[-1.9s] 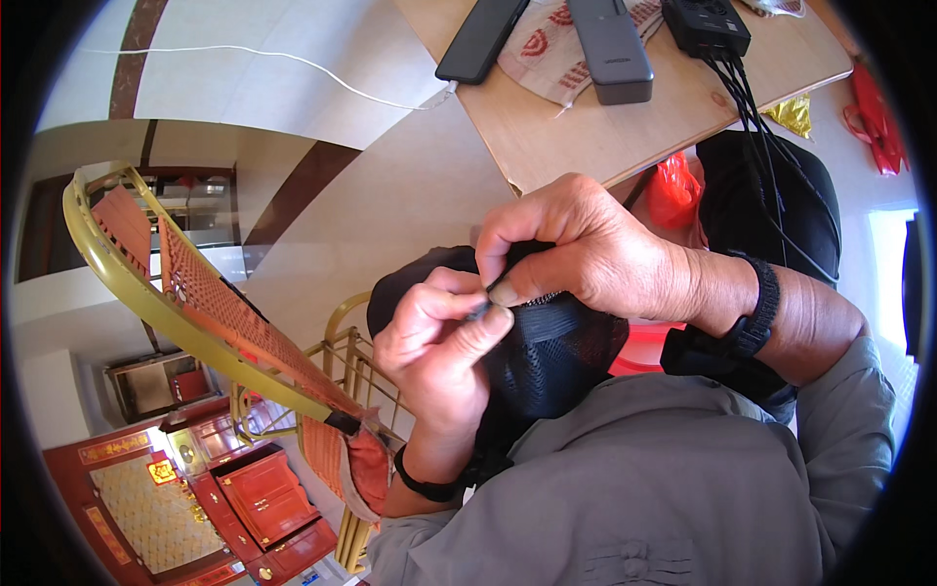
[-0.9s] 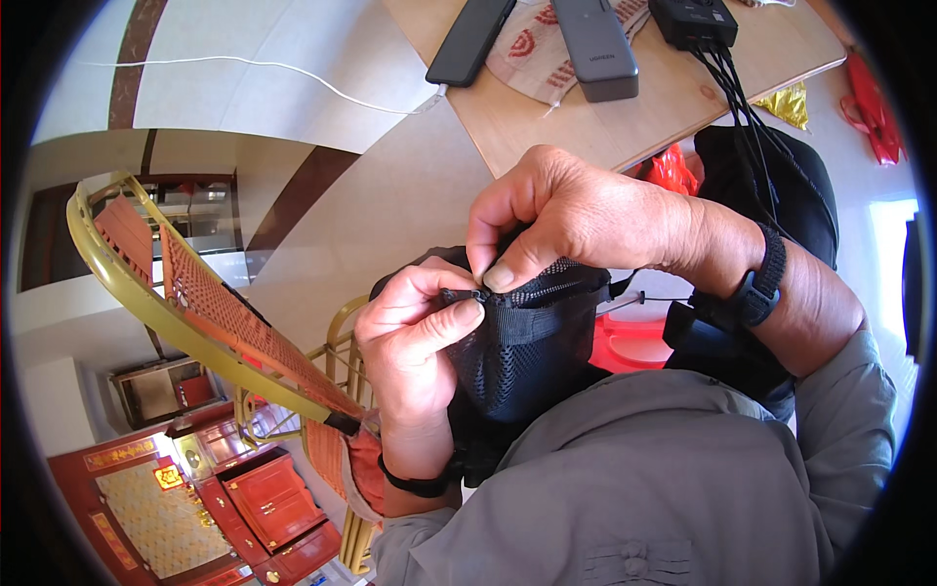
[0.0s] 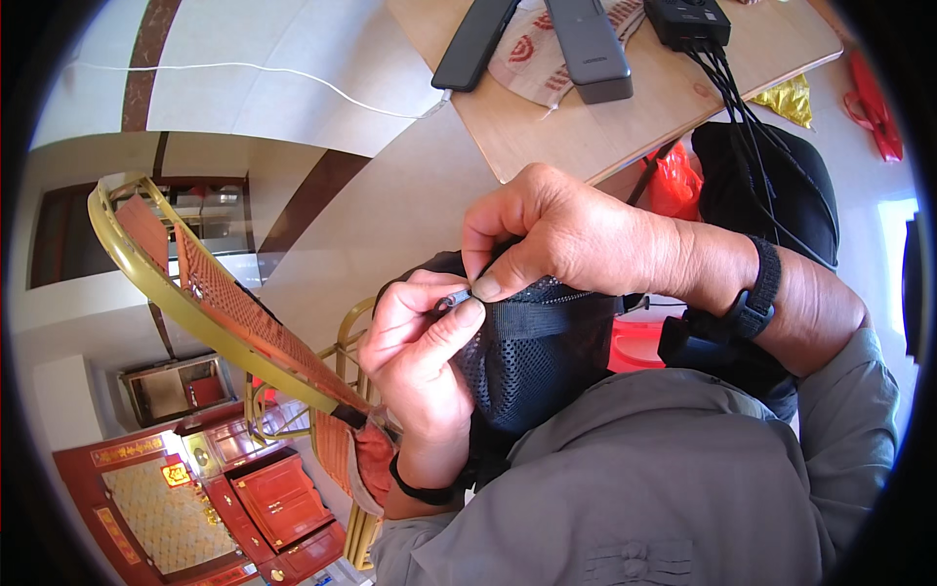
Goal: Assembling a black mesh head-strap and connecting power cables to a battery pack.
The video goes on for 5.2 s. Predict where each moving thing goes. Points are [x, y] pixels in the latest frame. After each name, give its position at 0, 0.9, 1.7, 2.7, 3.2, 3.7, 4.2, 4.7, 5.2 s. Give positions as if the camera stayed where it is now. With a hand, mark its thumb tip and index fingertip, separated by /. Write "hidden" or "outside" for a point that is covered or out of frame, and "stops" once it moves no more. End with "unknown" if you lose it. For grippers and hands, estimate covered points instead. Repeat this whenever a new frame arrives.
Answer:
black mesh head-strap: [534, 344] [546, 329] [529, 321] [489, 355] [513, 349] [511, 340] [523, 333] [498, 351] [496, 340]
left hand: [477, 304]/[459, 298] [488, 304]/[471, 289] [445, 324]/[444, 310] [421, 355]/[416, 333] [442, 355]/[441, 285] [426, 381]/[441, 311] [443, 420]/[479, 366] [383, 414]/[412, 365] [400, 413]/[433, 351]
right hand: [487, 305]/[489, 288] [482, 284]/[482, 269] [478, 225]/[500, 207] [472, 307]/[472, 331] [496, 293]/[472, 274] [500, 277]/[488, 274] [477, 290]/[513, 282] [499, 281]/[506, 288] [477, 265]/[478, 254]

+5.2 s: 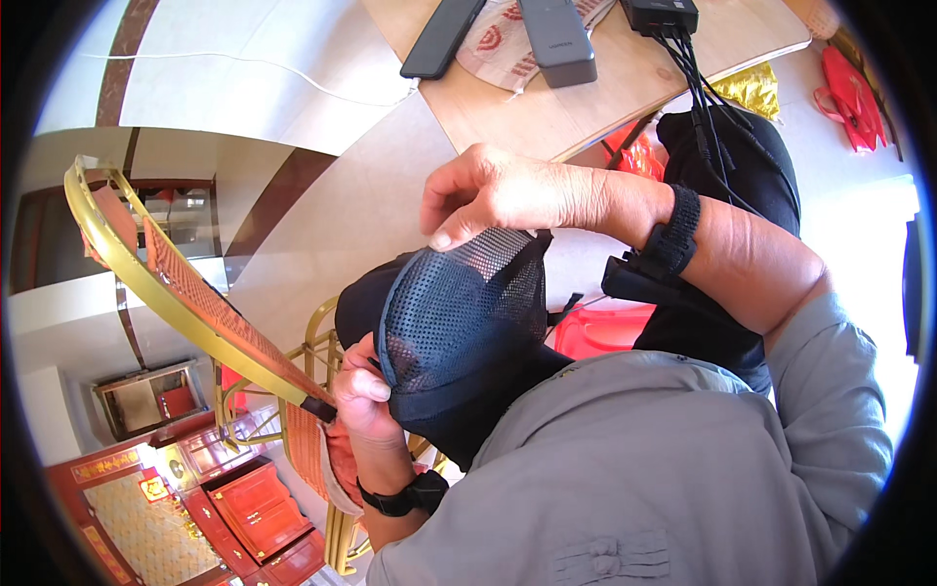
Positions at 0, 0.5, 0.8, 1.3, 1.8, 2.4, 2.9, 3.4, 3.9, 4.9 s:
black mesh head-strap: [463, 319] [471, 344] [491, 337] [484, 312] [499, 316] [513, 324] [512, 324] [495, 289] [490, 296] [498, 292]
left hand: [369, 400]/[400, 334] [404, 357]/[430, 293] [426, 339]/[445, 287] [432, 324]/[440, 275] [455, 323]/[458, 265] [483, 315]/[474, 256] [485, 319]/[467, 257] [477, 304]/[448, 261] [462, 301]/[446, 268] [429, 290]/[445, 287]
right hand: [441, 242]/[443, 233] [454, 325]/[456, 288] [467, 305]/[470, 273] [475, 289]/[476, 250] [513, 294]/[503, 260] [507, 299]/[503, 301] [504, 297]/[475, 284] [486, 265]/[486, 289] [505, 308]/[511, 299] [530, 275]/[521, 258]

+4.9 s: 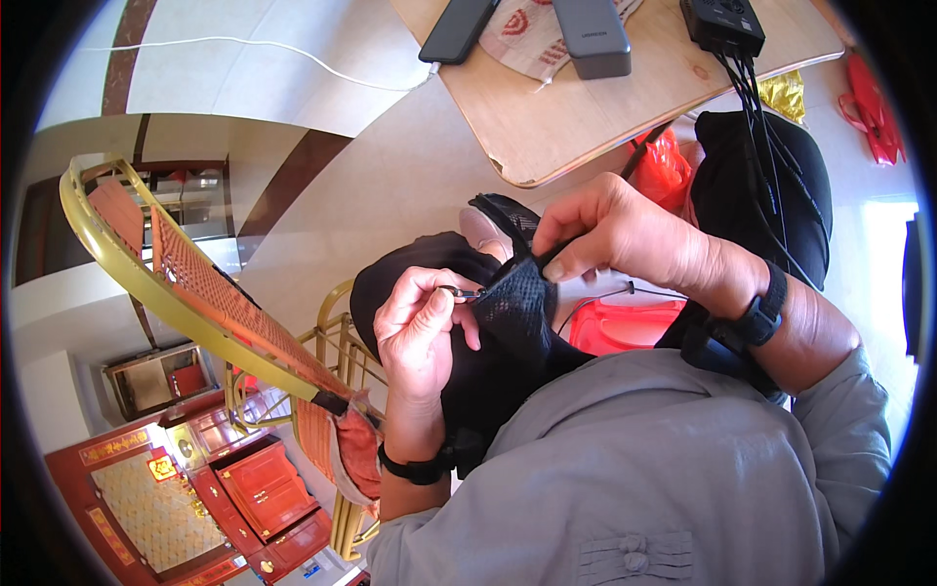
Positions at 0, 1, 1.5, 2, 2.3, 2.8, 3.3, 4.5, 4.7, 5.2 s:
black mesh head-strap: [517, 293] [550, 339] [504, 292] [523, 306] [530, 309] [521, 310] [510, 275] [526, 302] [527, 293] [528, 301]
left hand: [444, 288]/[461, 285] [522, 301]/[506, 307] [435, 266]/[442, 278] [491, 316]/[494, 304] [505, 332]/[513, 311] [477, 303]/[479, 292] [521, 317]/[502, 280] [456, 296]/[466, 278] [464, 291]/[484, 262] [500, 306]/[489, 291]
right hand: [551, 276]/[542, 258] [543, 313]/[527, 290] [538, 269]/[529, 202] [532, 266]/[497, 250] [529, 259]/[498, 245] [523, 278]/[539, 248] [538, 298]/[531, 291] [532, 273]/[502, 246] [540, 251]/[508, 216] [527, 272]/[504, 247]

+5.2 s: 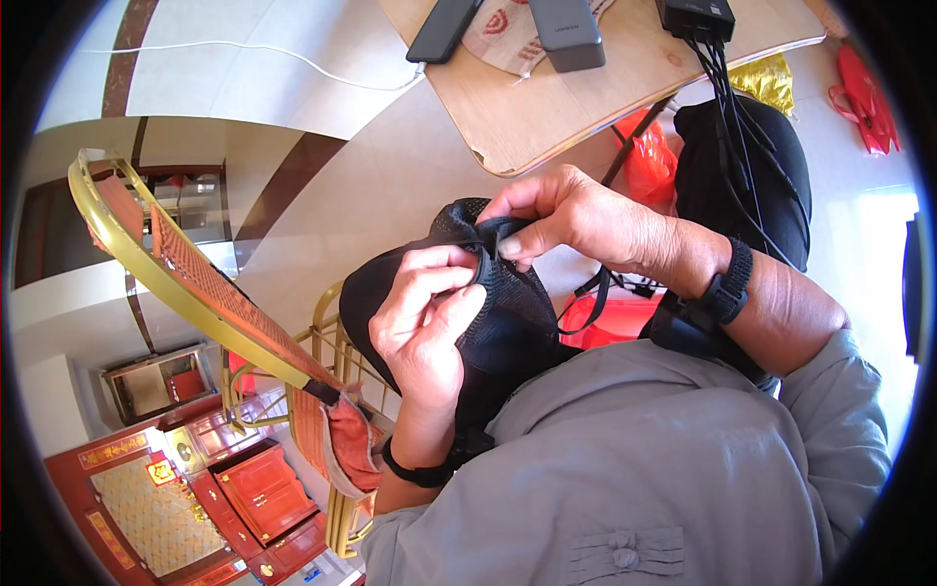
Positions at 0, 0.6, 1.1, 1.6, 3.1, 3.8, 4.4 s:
left hand: [480, 291]/[469, 276] [477, 281]/[474, 265] [478, 266]/[473, 260] [483, 267]/[480, 260] [459, 285]/[455, 267] [428, 278]/[434, 269] [465, 280]/[439, 277]
right hand: [506, 258]/[485, 236] [516, 253]/[499, 247] [518, 279]/[506, 270] [521, 276]/[516, 268] [515, 241]/[493, 237] [508, 255]/[492, 247] [508, 269]/[496, 260]

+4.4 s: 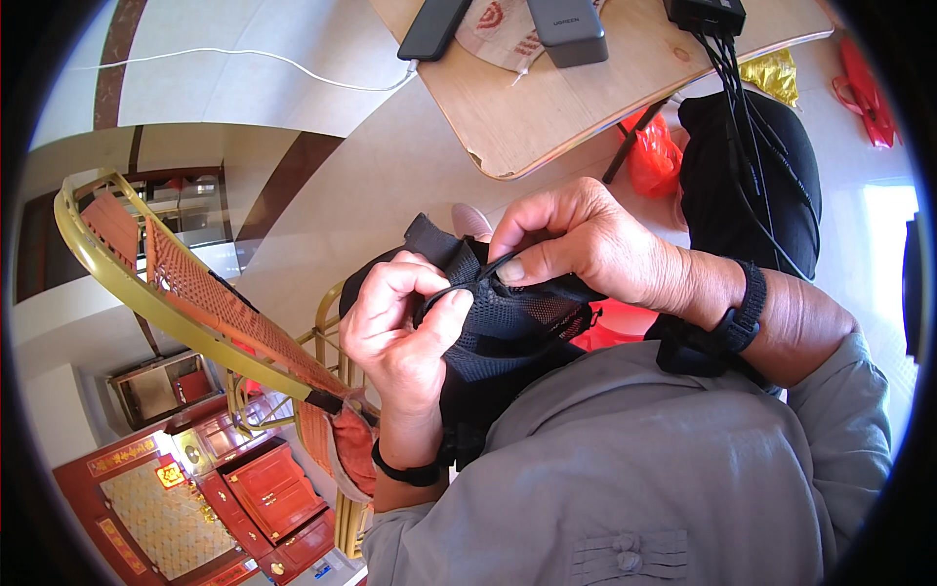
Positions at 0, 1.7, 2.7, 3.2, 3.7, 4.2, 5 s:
black mesh head-strap: [505, 311] [544, 319] [527, 300] [500, 233] [505, 273] [555, 294] [525, 298]
left hand: [465, 290]/[437, 290] [477, 287]/[450, 283] [488, 282]/[465, 283] [490, 272]/[488, 267] [447, 268]/[456, 237] [463, 267]/[482, 246] [477, 254]/[501, 240]
right hand: [509, 279]/[496, 269] [501, 299]/[491, 271] [505, 266]/[486, 245] [507, 257]/[508, 241] [512, 256]/[516, 240] [509, 239]/[536, 237] [534, 282]/[523, 254]

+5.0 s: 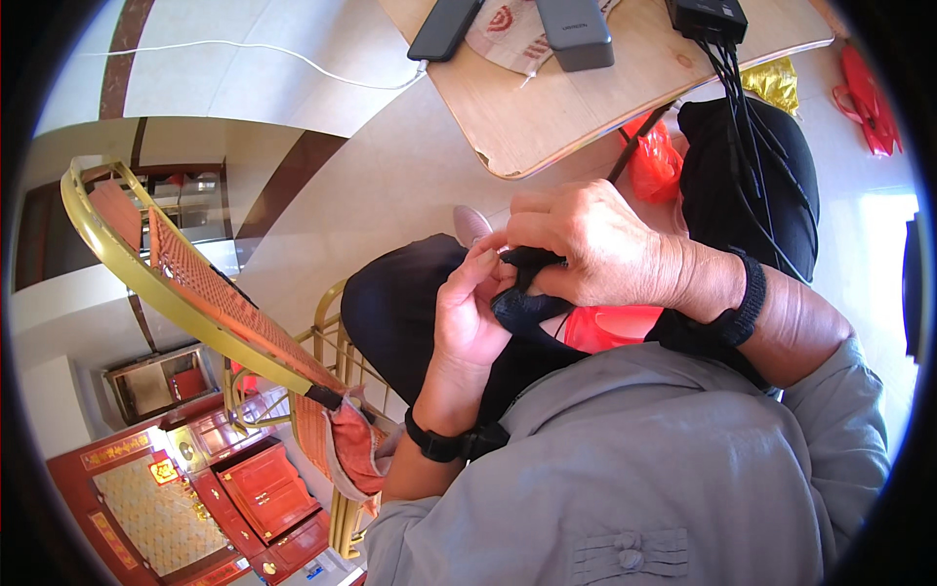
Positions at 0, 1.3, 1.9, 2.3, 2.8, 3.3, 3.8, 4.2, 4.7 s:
black mesh head-strap: [527, 296] [529, 333] [474, 256] [494, 271] [519, 261] [524, 191] [511, 233] [450, 219] [439, 179]
left hand: [480, 252]/[504, 239] [517, 278]/[536, 261] [481, 331]/[476, 263] [474, 304]/[484, 254] [441, 257]/[491, 239] [512, 297]/[469, 259] [466, 228]/[488, 193] [424, 241]/[410, 196] [449, 210]/[450, 182]
right hand: [537, 279]/[526, 251] [547, 309]/[516, 292] [500, 210]/[501, 209] [512, 242]/[504, 238] [532, 237]/[503, 218] [554, 165]/[531, 149] [537, 230]/[518, 213] [502, 208]/[489, 196] [420, 134]/[410, 139]

